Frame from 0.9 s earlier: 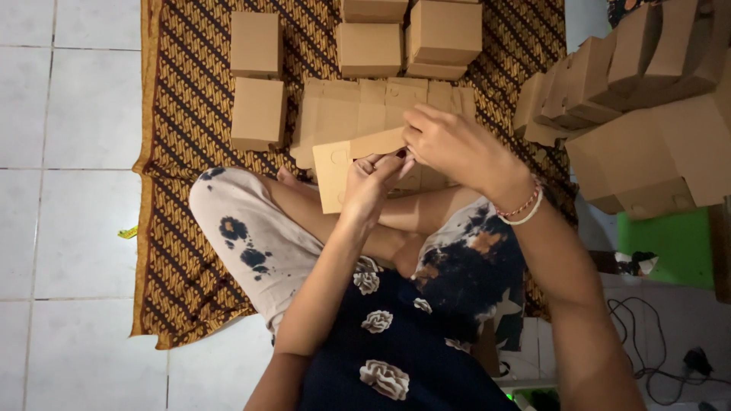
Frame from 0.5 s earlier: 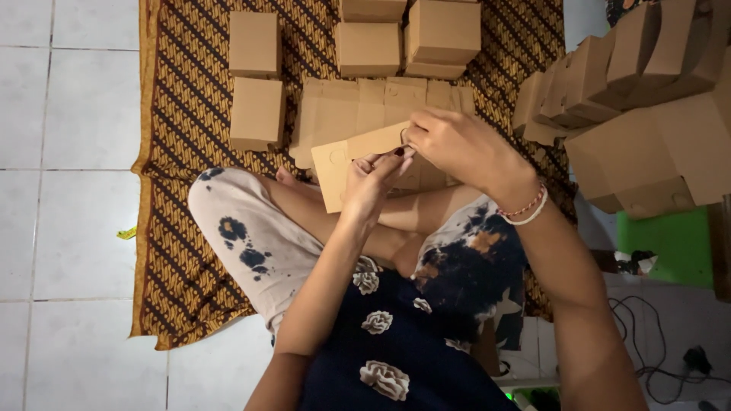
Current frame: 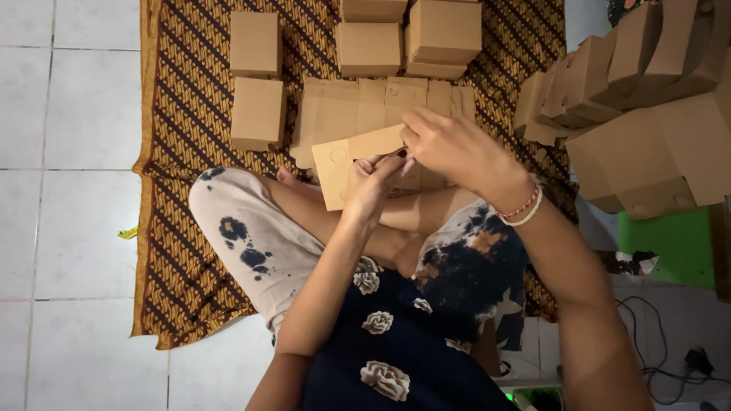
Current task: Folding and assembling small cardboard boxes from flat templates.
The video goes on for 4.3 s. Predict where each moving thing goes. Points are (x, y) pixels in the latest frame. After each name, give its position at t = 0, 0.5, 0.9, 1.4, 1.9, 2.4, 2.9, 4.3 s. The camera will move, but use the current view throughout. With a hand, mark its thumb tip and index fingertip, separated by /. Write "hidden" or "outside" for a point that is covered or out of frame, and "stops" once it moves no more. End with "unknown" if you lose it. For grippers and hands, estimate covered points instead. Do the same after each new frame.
brown cardboard box: (360, 158) (356, 155) (361, 146) (375, 138) (406, 140) (419, 154) (424, 152) (390, 142)
left hand: (403, 160)/(401, 152) (398, 154)/(399, 149) (387, 146)/(387, 144) (378, 151)/(383, 148) (364, 147)/(371, 144) (357, 150)/(360, 145) (330, 135)/(387, 142) (351, 159)/(326, 130)
right hand: (417, 130)/(416, 129) (419, 134)/(415, 133) (424, 143)/(409, 139) (452, 135)/(468, 81) (468, 118)/(459, 93) (481, 127)/(466, 105) (493, 133)/(492, 88) (469, 159)/(462, 117)

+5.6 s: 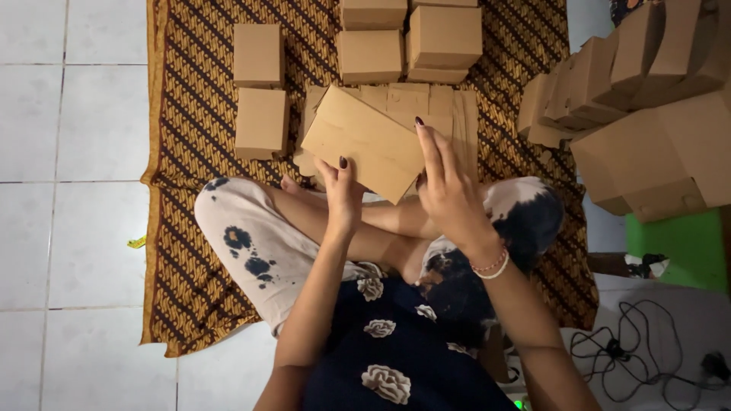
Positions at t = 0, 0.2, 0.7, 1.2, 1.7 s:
brown cardboard box: (365, 144) (360, 146) (382, 150) (380, 150) (399, 163)
left hand: (343, 158)/(325, 143) (345, 156)/(316, 153) (303, 158)/(292, 133) (345, 156)/(330, 130) (367, 198)/(346, 161)
right hand: (428, 172)/(415, 125) (405, 193)/(403, 137) (413, 186)/(410, 167) (397, 191)/(406, 163) (426, 175)/(452, 177)

